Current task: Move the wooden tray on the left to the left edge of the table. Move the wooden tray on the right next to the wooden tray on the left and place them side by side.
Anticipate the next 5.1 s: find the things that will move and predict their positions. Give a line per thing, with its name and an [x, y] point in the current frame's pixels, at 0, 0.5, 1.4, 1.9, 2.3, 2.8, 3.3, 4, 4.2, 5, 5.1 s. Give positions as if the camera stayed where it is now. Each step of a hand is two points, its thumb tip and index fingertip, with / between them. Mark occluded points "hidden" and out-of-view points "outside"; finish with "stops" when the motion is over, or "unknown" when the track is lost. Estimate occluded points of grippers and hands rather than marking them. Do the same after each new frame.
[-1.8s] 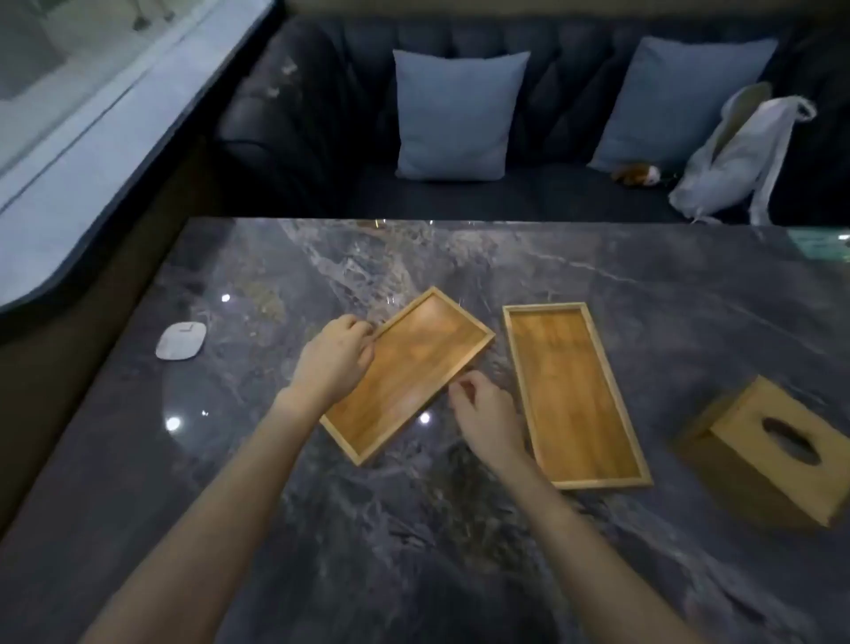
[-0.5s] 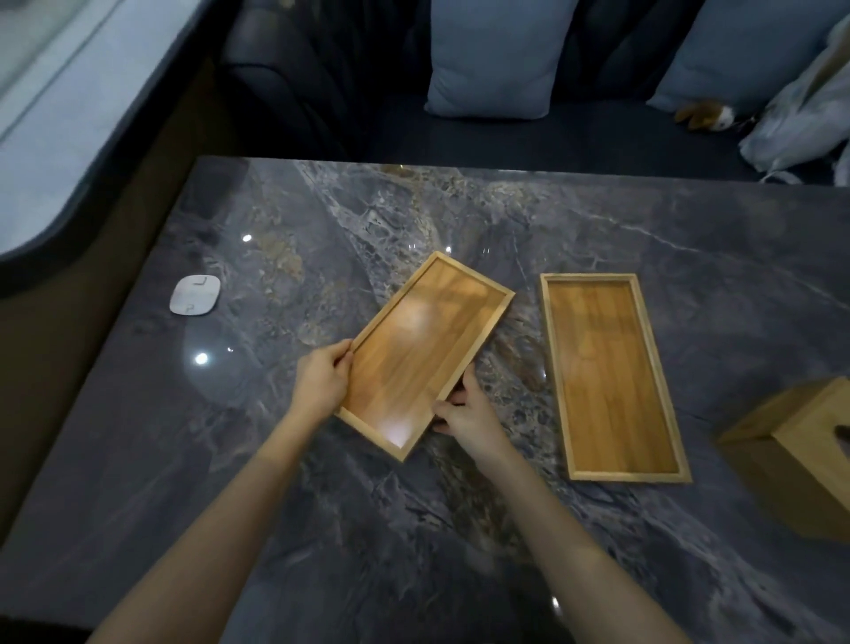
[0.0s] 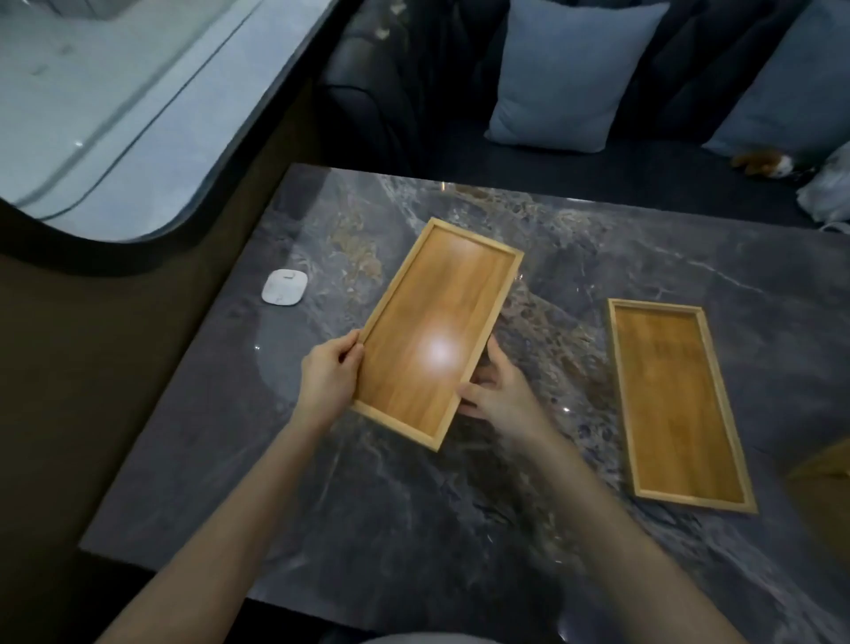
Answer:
rectangular wooden tray: [437, 331] [296, 327] [269, 346] [265, 349] [263, 347] [266, 345] [265, 332] stops
rectangular wooden tray: [677, 401] [677, 401] [677, 401] [677, 401] [677, 401] [677, 401] [677, 401] [677, 401] [677, 401] [657, 396] [654, 396]
left hand: [356, 343]/[358, 329] [214, 356]/[214, 339] [191, 369]/[195, 357] [183, 375]/[185, 355] [175, 378]/[179, 350] [175, 378]/[179, 351] [264, 340]/[267, 340] [634, 439]/[614, 417] [659, 467]/[637, 447] [636, 467]/[640, 444] [633, 461]/[636, 434]
right hand: [453, 384]/[470, 328] [312, 375]/[335, 322] [270, 366]/[280, 350] [270, 373]/[286, 348] [264, 374]/[276, 350] [264, 371]/[274, 359] [327, 357]/[330, 358] [756, 460]/[741, 453] [764, 484]/[763, 471] [745, 480]/[730, 453] [741, 478]/[727, 450]

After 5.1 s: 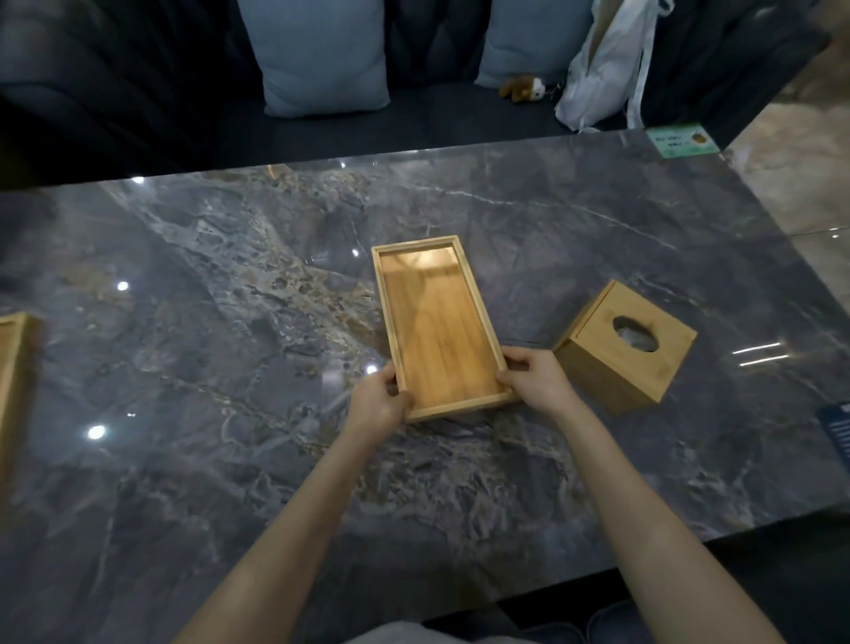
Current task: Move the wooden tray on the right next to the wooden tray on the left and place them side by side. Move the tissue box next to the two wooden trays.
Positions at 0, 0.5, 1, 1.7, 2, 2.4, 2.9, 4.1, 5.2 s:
rectangular wooden tray: [440, 327] [298, 329] [118, 380] [59, 406] [64, 405] [71, 407] [89, 404] [117, 402] [104, 406]
left hand: [409, 396]/[412, 370] [268, 414]/[276, 376] [63, 477]/[81, 432] [4, 494]/[24, 452] [5, 489]/[18, 481] [14, 490]/[26, 481] outside outside [420, 357]/[422, 360]
right hand: [500, 375]/[491, 354] [377, 382]/[377, 350] [208, 434]/[214, 398] [137, 461]/[142, 428] [135, 459]/[145, 426] [138, 461]/[143, 429] [130, 465]/[142, 430] [113, 474]/[134, 437] [514, 355]/[510, 356]

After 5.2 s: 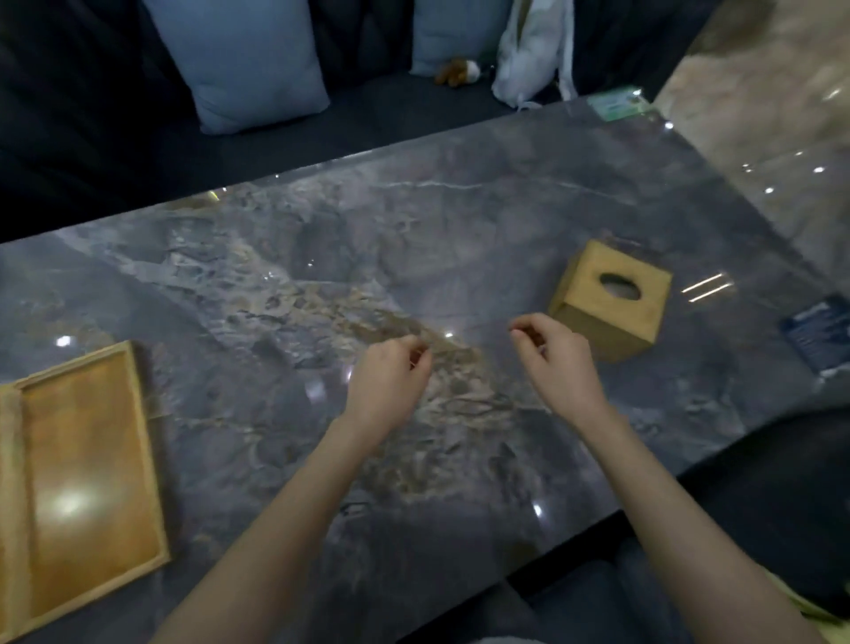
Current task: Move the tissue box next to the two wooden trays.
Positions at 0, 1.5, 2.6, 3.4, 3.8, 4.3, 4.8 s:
wooden tissue box: [610, 300] [568, 270] outside outside outside outside outside
left hand: [428, 349]/[428, 351] [498, 285]/[499, 275] outside outside outside outside outside
right hand: [515, 328]/[510, 331] [596, 259]/[597, 244] outside/[4, 494] outside outside outside outside

